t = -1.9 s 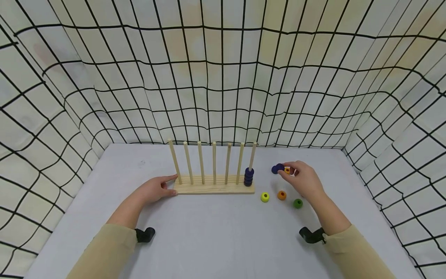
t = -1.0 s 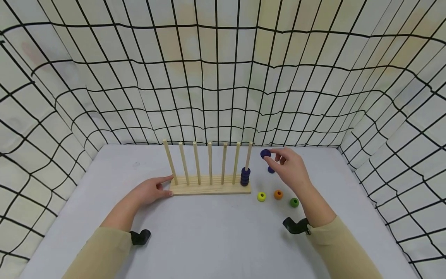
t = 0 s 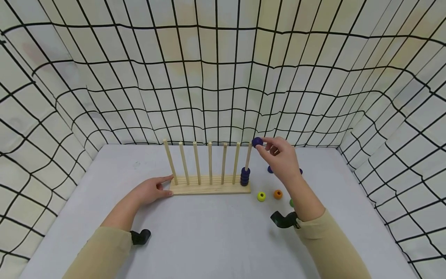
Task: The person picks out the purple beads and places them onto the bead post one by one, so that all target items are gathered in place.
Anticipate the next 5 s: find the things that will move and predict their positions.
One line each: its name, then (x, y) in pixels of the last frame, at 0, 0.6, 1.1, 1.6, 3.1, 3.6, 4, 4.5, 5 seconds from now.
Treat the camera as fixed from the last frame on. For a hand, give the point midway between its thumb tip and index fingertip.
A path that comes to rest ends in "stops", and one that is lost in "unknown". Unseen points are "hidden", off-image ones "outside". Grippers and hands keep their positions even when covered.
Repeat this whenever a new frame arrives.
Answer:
purple wooden bead: (257, 143) (253, 141) (251, 141) (250, 142) (251, 145) (251, 145) (251, 145) (246, 167) (246, 167)

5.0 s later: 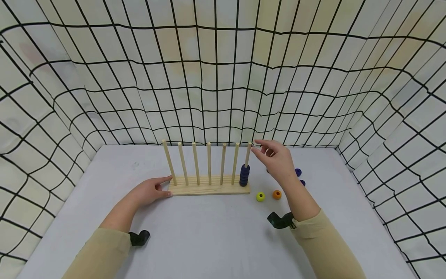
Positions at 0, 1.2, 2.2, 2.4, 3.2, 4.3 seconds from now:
right hand: (244, 145) (260, 153) (282, 168) (285, 172) (292, 181) (292, 182)

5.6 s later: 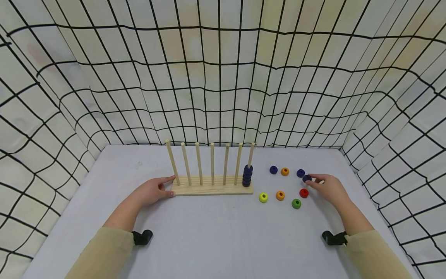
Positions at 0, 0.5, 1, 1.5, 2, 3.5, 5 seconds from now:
purple wooden bead: (307, 179) (302, 176) (298, 174) (292, 170) (284, 166) (267, 153) (256, 142)
right hand: (297, 179) (293, 177) (288, 174) (283, 171) (276, 167) (258, 153) (247, 142)

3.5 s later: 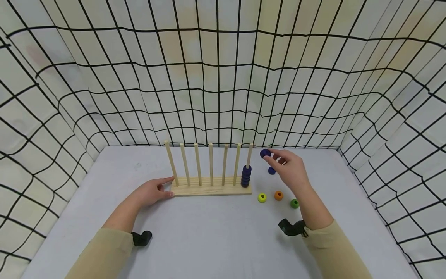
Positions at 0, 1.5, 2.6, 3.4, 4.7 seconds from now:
purple wooden bead: (265, 153) (254, 142) (252, 146) (252, 146) (248, 164)
right hand: (257, 153) (246, 142) stops

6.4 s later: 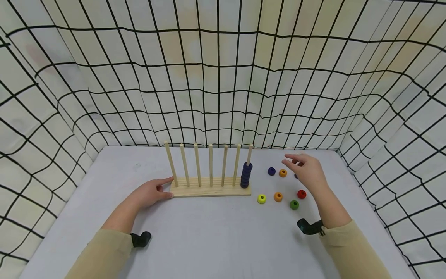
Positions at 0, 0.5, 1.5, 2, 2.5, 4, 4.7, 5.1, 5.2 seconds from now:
purple wooden bead: (296, 176) (296, 176) (296, 176) (298, 174) (298, 174) (290, 168) (282, 163) (278, 161) (277, 160)
right hand: (275, 158) (280, 163) (289, 171) (290, 174) (289, 175) (283, 169) (275, 164) (269, 162) (268, 161)

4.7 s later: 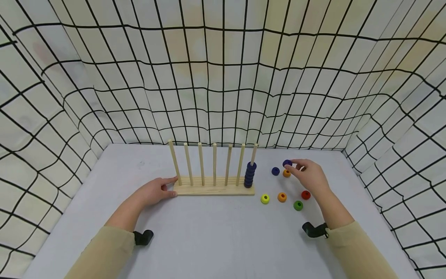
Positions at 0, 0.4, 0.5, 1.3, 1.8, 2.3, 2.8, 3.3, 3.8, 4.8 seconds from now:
purple wooden bead: (287, 164) (283, 162) (282, 160) (271, 152) (266, 145) (261, 143) (259, 142) (256, 143) stops
right hand: (279, 164) (274, 162) (272, 161) (262, 151) (258, 146) (252, 143) (250, 143) (247, 143) (246, 144) (246, 146)

